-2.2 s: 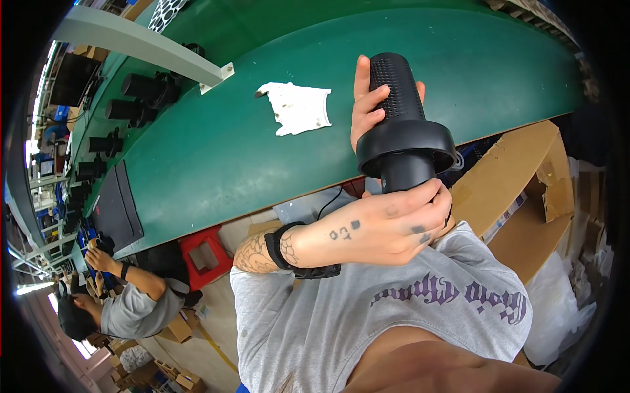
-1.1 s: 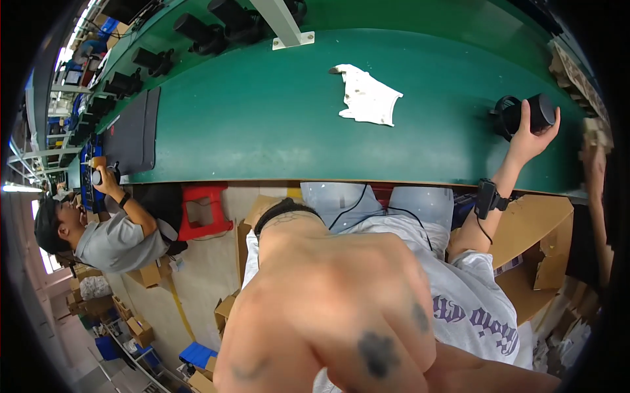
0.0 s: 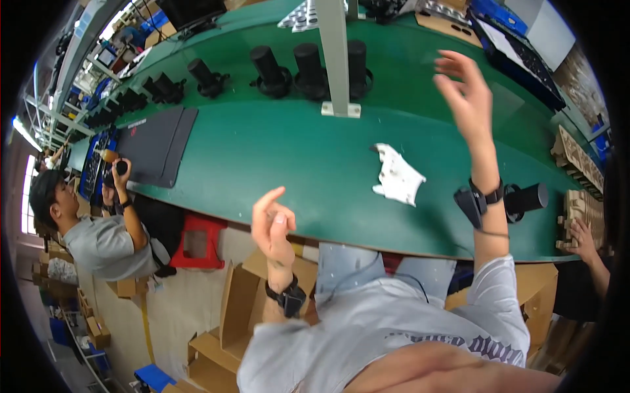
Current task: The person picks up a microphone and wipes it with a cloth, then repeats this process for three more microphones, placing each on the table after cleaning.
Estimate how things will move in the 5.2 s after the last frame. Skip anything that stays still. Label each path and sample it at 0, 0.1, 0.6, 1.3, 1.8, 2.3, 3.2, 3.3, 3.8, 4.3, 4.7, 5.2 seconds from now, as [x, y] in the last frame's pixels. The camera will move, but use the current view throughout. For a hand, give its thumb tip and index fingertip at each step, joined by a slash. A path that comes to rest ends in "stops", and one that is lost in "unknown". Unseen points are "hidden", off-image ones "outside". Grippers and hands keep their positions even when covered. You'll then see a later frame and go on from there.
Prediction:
black microphone with ring mount: [357, 71] [357, 71] [357, 71] [492, 174] [513, 200] [514, 191] [495, 186] [500, 165] [511, 136] [511, 138] [511, 143] [515, 148]
black microphone with ring mount: [310, 73] [310, 73] [310, 73] [492, 112] [521, 138] [512, 130] [521, 117] [503, 105] [524, 78] [519, 80] [521, 80] [525, 85]
left hand: [278, 212]/[277, 186] [289, 209]/[290, 194] [306, 208]/[309, 198] [403, 139]/[383, 95] [475, 186]/[480, 127] [462, 186]/[502, 166] [485, 152]/[510, 126] [478, 145]/[477, 86] [493, 174]/[485, 119] [497, 181]/[499, 123] [475, 181]/[514, 159] [492, 190]/[518, 202]
right hand: [440, 76]/[444, 52] [394, 54]/[395, 24] [338, 52]/[309, 27] [527, 133]/[527, 84] [537, 137]/[508, 83] [535, 123]/[499, 82] [533, 113]/[507, 89] [541, 115]/[521, 95] [553, 119]/[533, 97] [548, 115]/[535, 96] [547, 116]/[535, 97] [552, 123]/[541, 98]

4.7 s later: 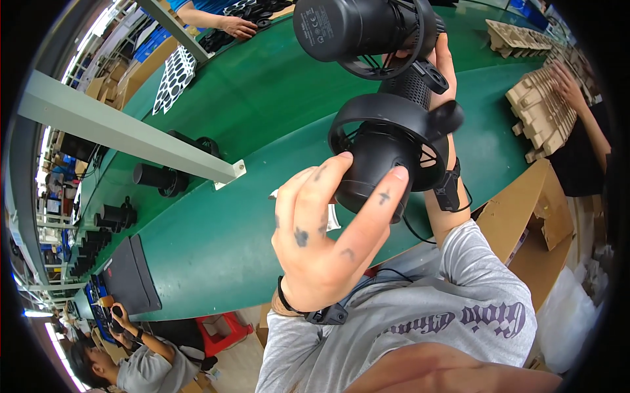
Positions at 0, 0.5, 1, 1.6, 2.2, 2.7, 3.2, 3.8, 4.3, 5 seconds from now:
black microphone with ring mount: [390, 138] [400, 142] [402, 152] [403, 168] [425, 180] [308, 124] [299, 134] [290, 144] [273, 151] [322, 192]
black microphone with ring mount: [374, 25] [377, 30] [381, 48] [423, 59] [437, 78] [457, 81] [466, 97] stops
left hand: [365, 210]/[392, 175] [392, 209]/[426, 219] [402, 227]/[416, 241] [415, 233]/[422, 243] [405, 226]/[394, 135] [356, 159]/[254, 137] [359, 156]/[252, 153] [349, 159]/[248, 166] [337, 164]/[239, 185] [354, 169]/[305, 168]
right hand: [442, 37]/[413, 24] [452, 45]/[417, 25] [431, 40]/[403, 30] [431, 47]/[409, 32] [516, 86]/[497, 55] [456, 62]/[469, 47] [420, 175]/[393, 109] [346, 204]/[350, 131] [327, 215]/[329, 167] [486, 104]/[401, 13]

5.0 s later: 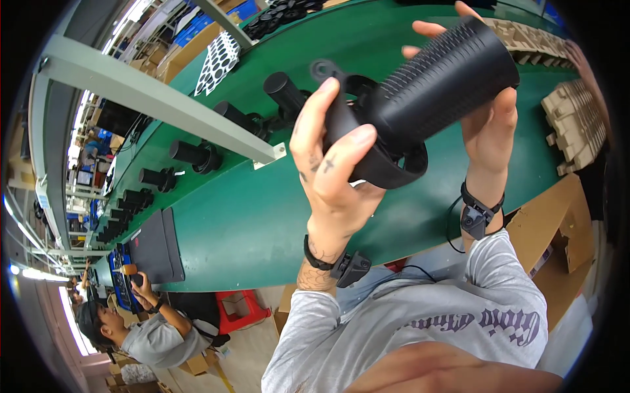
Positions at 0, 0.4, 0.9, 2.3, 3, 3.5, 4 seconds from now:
black microphone with ring mount: [408, 113] [407, 126] [421, 126] [444, 113] [460, 110] stops
black microphone with ring mount: [286, 97] [286, 97] [286, 97] [286, 97] [339, 135] [293, 139] [336, 167]
black microphone with ring mount: [242, 121] [242, 121] [242, 121] [242, 121] [271, 106] [167, 136] [166, 157]
left hand: [405, 146]/[368, 130] [406, 188]/[376, 165] [419, 197]/[425, 193] [276, 122]/[308, 118] [273, 120]/[287, 119] [218, 157]/[234, 137] [213, 227]/[229, 161]
right hand: [519, 87]/[447, 11] [463, 49]/[409, 37] [458, 50]/[404, 36] [440, 85]/[437, 65] [445, 78]/[451, 55] [373, 155]/[361, 94] [402, 161]/[373, 97]

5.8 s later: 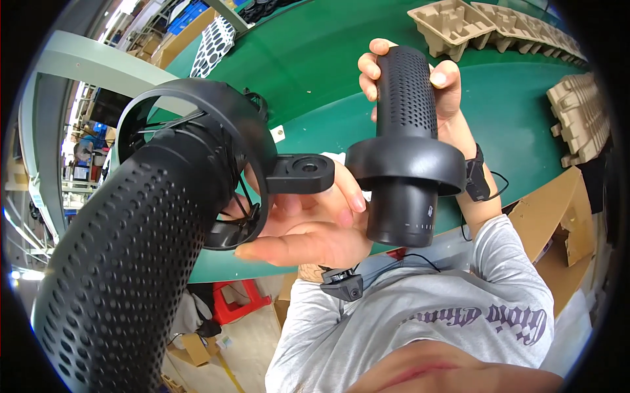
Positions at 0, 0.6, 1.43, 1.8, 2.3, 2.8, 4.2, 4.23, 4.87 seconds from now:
black microphone with ring mount: [406, 152] [416, 137] [451, 152] [435, 152] [435, 151] [440, 147] [398, 101] [397, 101] [414, 111]
black microphone with ring mount: [172, 192] [159, 169] [316, 137] [375, 215] [355, 244] [364, 237] [337, 249] [336, 250] [343, 265]
left hand: [222, 264]/[249, 195] [211, 249]/[239, 170] [300, 134]/[328, 120] [358, 181]/[397, 170] [410, 216]/[393, 164] [419, 216]/[397, 169] [394, 177]/[319, 114] [393, 178]/[318, 114] [369, 196]/[405, 176]
right hand: [432, 76]/[367, 53] [463, 74]/[425, 29] [547, 161]/[516, 122] [511, 154]/[428, 63] [507, 144]/[429, 50] [511, 151]/[448, 65] [493, 59]/[459, 4] [489, 57]/[453, 3] [482, 18]/[438, 1]

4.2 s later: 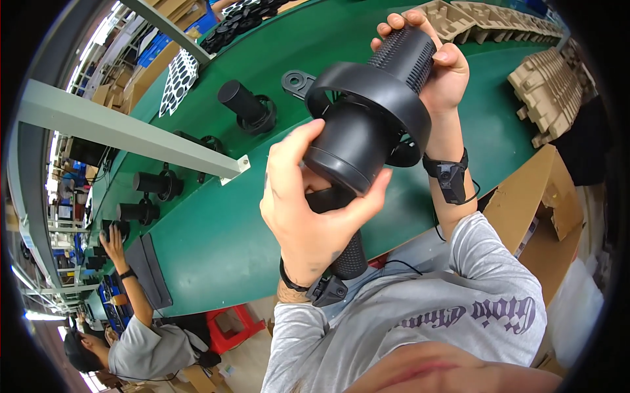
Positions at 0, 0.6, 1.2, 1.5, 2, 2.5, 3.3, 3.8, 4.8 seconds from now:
black microphone with ring mount: [372, 110] [388, 116] [399, 123] [399, 121] [301, 108] [291, 106] [345, 124] [357, 128] [404, 99]
black microphone with ring mount: [343, 236] [351, 246] [341, 240] [350, 224] [325, 218] [320, 216] [314, 286] [320, 292] [270, 171]
left hand: [380, 169]/[315, 121] [361, 190]/[391, 160] [384, 197]/[339, 133] [392, 186]/[365, 128] [337, 141]/[289, 108] [319, 201]/[289, 180] [343, 195]/[284, 154] [329, 219]/[327, 183] [196, 168]/[183, 150]
right hand: [445, 60]/[413, 20] [437, 29]/[401, 20] [488, 54]/[459, 16] [491, 97]/[511, 48] [349, 168]/[351, 124] [320, 193]/[315, 157] [373, 30]/[324, 39] [380, 29]/[328, 32] [370, 47]/[393, 11]

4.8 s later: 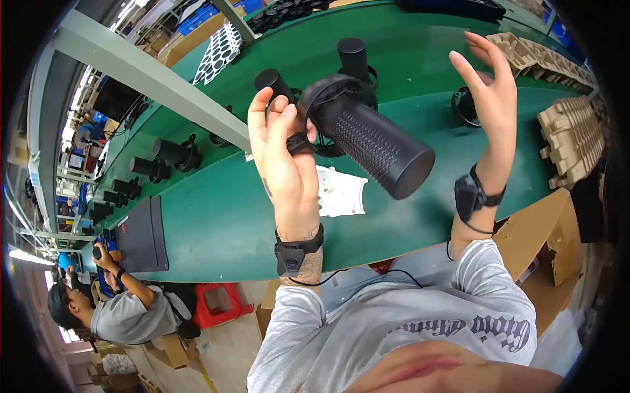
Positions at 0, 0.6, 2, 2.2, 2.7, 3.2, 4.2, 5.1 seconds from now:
black microphone with ring mount: [356, 130] [388, 135] [460, 150] [456, 155] [462, 150] [460, 155] [488, 111] [488, 111]
black microphone with ring mount: [355, 65] [355, 65] [355, 65] [355, 65] [355, 65] [355, 65] [355, 65] [384, 121]
black microphone with ring mount: [275, 87] [275, 87] [275, 87] [275, 87] [275, 87] [275, 87] [275, 87] [354, 83]
left hand: [285, 106]/[269, 89] [337, 165]/[310, 96] [440, 224]/[467, 245] [441, 223]/[462, 241] [452, 227]/[473, 236] [451, 231]/[465, 239] [404, 200]/[422, 190] [307, 195]/[324, 174]
right hand: [456, 54]/[473, 32] [468, 169]/[475, 90] [477, 53]/[435, 47] [465, 57]/[432, 63] [486, 59]/[482, 78] [465, 57]/[430, 66] [483, 48]/[499, 39] [371, 80]/[348, 50]

